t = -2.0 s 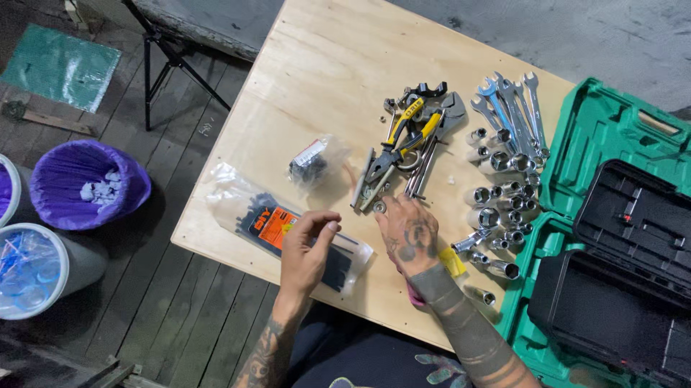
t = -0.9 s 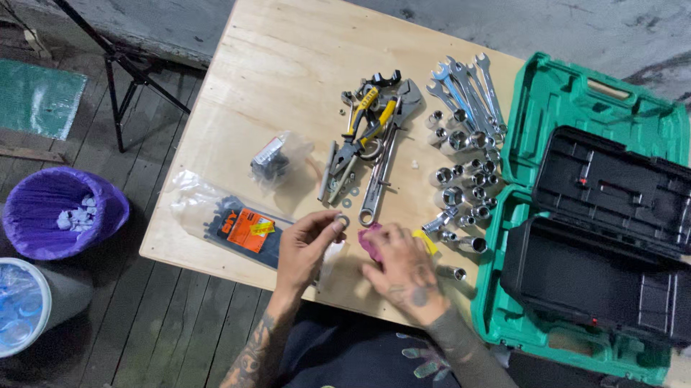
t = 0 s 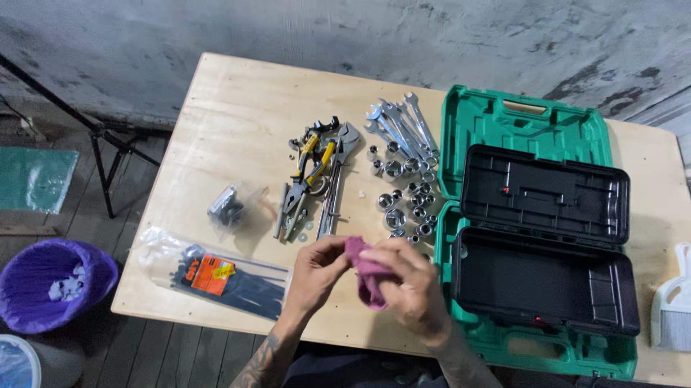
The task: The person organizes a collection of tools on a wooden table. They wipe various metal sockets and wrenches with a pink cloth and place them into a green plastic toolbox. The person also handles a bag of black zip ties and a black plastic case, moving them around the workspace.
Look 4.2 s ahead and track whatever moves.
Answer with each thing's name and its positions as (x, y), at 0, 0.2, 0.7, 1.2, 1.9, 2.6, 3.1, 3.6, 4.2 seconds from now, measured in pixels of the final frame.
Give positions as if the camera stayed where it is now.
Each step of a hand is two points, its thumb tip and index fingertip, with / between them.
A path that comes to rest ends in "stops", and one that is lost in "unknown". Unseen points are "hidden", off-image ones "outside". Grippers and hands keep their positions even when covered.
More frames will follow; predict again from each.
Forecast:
pink cloth: (369, 274) (402, 258) (375, 272) (387, 263) (376, 286) (396, 267) (377, 281) (402, 271) (403, 268)
silver metal washer: (347, 247) (361, 245) hidden hidden hidden (373, 254) (372, 253) (371, 253) (366, 253)
left hand: (352, 254)/(358, 245) (360, 247)/(364, 237) (360, 246)/(367, 233) (362, 247)/(364, 244) (369, 260)/(371, 251) (367, 258)/(369, 252) (368, 256)/(372, 246) (366, 257)/(372, 242) (363, 256)/(367, 242)
right hand: (389, 269)/(370, 246) (409, 260)/(393, 237) (398, 268)/(380, 246) (402, 269)/(388, 246) (399, 285)/(385, 262) (407, 273)/(398, 248) (399, 289)/(384, 263) (407, 278)/(399, 254) (402, 273)/(398, 250)

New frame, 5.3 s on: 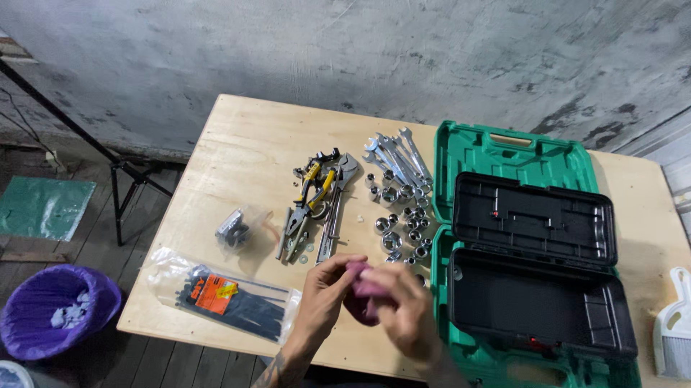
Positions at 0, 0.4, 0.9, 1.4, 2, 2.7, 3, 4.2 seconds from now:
pink cloth: (365, 292) (384, 279) (369, 289) (382, 285) (365, 274) (335, 295) stops
silver metal washer: (362, 268) (363, 267) hidden hidden (317, 249) (420, 291) (474, 273) hidden
left hand: (355, 269)/(362, 259) (358, 270)/(361, 263) (356, 270)/(362, 259) (357, 269)/(359, 260) (312, 253)/(315, 243) (409, 295)/(409, 288) (435, 289)/(435, 283) (256, 269)/(259, 263)
right hand: (383, 296)/(373, 272) (397, 282)/(389, 259) (389, 292)/(376, 264) (394, 290)/(378, 264) (370, 279)/(364, 259) (436, 293)/(436, 289) (479, 276)/(482, 276) (300, 248)/(303, 238)

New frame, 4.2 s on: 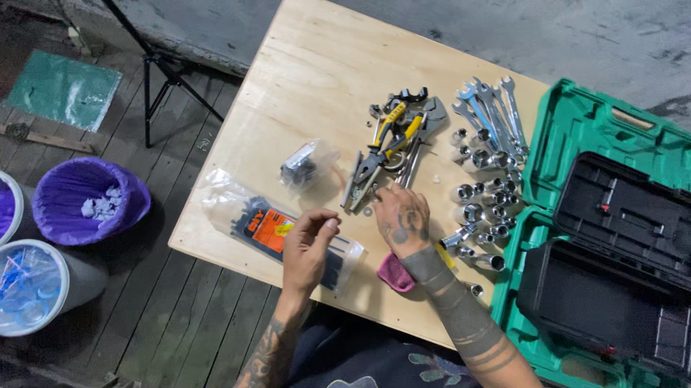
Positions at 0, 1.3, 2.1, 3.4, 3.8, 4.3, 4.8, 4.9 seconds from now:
pink cloth: (395, 274) (390, 266) (399, 257) (456, 258) (450, 270) (469, 253) (453, 273) (470, 259)
small metal washer: hidden hidden (381, 231) (431, 247) (434, 251) (439, 256) (444, 261) (445, 261)
left hand: (334, 223)/(336, 216) (352, 223)/(358, 223) (374, 232)/(379, 232) (433, 256)/(427, 232) (438, 260)/(436, 235) (441, 263)/(440, 238) (447, 269)/(452, 239) (446, 268)/(449, 238)
right hand: (374, 205)/(379, 194) (386, 265)/(393, 228) (404, 263)/(397, 253) (479, 269)/(474, 247) (481, 274)/(468, 251) (488, 265)/(480, 239) (485, 281)/(477, 257) (492, 272)/(484, 249)

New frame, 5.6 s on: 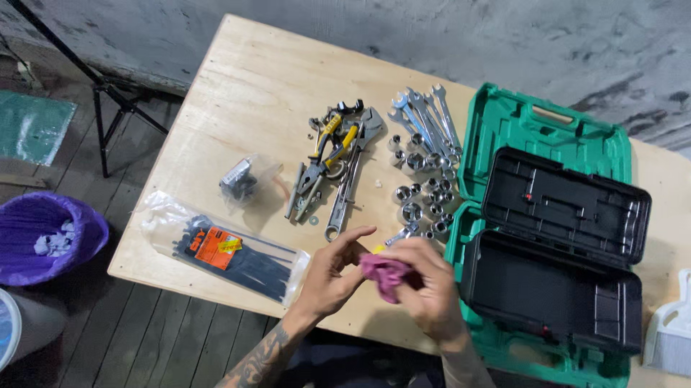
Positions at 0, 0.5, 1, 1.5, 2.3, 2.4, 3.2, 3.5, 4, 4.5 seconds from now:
pink cloth: (385, 274) (343, 264) (343, 265) (343, 265) (343, 265) (343, 265) (343, 265) (343, 265) (350, 259) (350, 265)
small metal washer: (352, 244) (336, 237) (424, 253) (487, 259) hidden hidden hidden hidden hidden hidden
flat metal washer: (313, 221) (313, 221) (313, 221) (313, 221) (313, 221) (313, 221) (302, 237) (297, 244) (310, 264) (327, 275)
left hand: (371, 264)/(372, 229) (333, 242)/(330, 217) (406, 266)/(405, 251) (445, 284)/(448, 273) (299, 223)/(301, 216) (284, 229)/(286, 221) (283, 262)/(284, 254) (289, 258)/(293, 250) (308, 270)/(312, 257) (321, 276)/(323, 263)
right hand: (403, 266)/(391, 245) (346, 270)/(340, 257) (433, 256)/(430, 253) (498, 256)/(496, 257) (392, 248)/(391, 236) (346, 248)/(344, 237) (306, 224)/(312, 216) (300, 246)/(308, 241) (341, 293)/(348, 255) (362, 290)/(361, 276)

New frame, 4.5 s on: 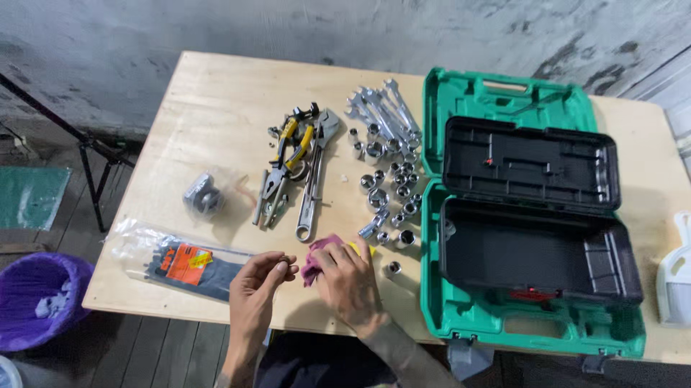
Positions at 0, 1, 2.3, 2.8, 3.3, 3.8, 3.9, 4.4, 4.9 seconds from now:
pink cloth: (320, 258) (425, 251) (387, 265) (381, 273) (375, 279) (380, 272) (374, 279) (368, 282) (385, 274)
flat metal washer: (289, 264) (407, 228) (366, 248) hidden hidden hidden hidden hidden (360, 258)
left hand: (283, 265)/(286, 254) (393, 234)/(398, 216) (355, 253)/(360, 244) (357, 258)/(358, 238) (356, 262)/(363, 245) (354, 261)/(359, 249) (354, 261)/(360, 249) (352, 260)/(349, 242) (352, 263)/(352, 248)
right hand: (321, 271)/(317, 257) (441, 243)/(448, 226) (384, 247)/(382, 231) (378, 258)/(376, 242) (372, 270)/(369, 252) (373, 262)/(368, 249) (366, 266)/(364, 251) (358, 267)/(360, 252) (373, 254)/(370, 244)

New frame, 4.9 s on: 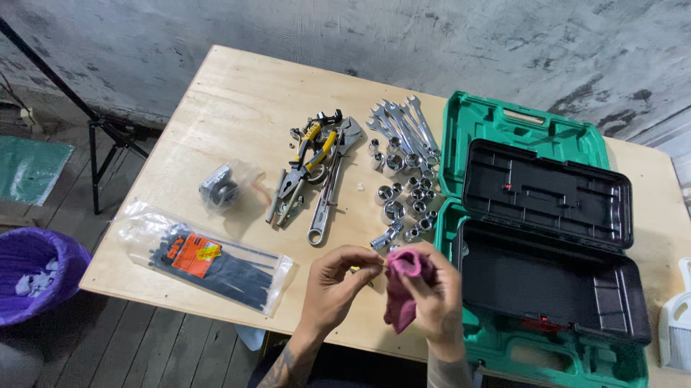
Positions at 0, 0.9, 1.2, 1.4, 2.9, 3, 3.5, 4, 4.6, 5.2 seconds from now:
pink cloth: (405, 285) (396, 284) (390, 281) (403, 282) (393, 271) (374, 276) (366, 265) (332, 242) stops
flat metal washer: (382, 265) (384, 262) (384, 261) (384, 260) (366, 250) (360, 247) (329, 231) (374, 252) (504, 258) hidden
left hand: (374, 270)/(375, 254) (367, 260)/(370, 243) (371, 263)/(376, 251) (371, 265)/(377, 255) (359, 254)/(351, 229) (359, 254)/(352, 230) (325, 237)/(316, 223) (366, 256)/(359, 244) (433, 277)/(435, 266) (395, 254)/(397, 245)
right hand: (398, 262)/(395, 251) (391, 266)/(396, 252) (391, 264)/(393, 258) (398, 260)/(399, 249) (387, 255)/(389, 241) (378, 261)/(377, 246) (365, 246)/(364, 231) (379, 261)/(380, 244) (508, 265)/(508, 263) (496, 239)/(495, 236)

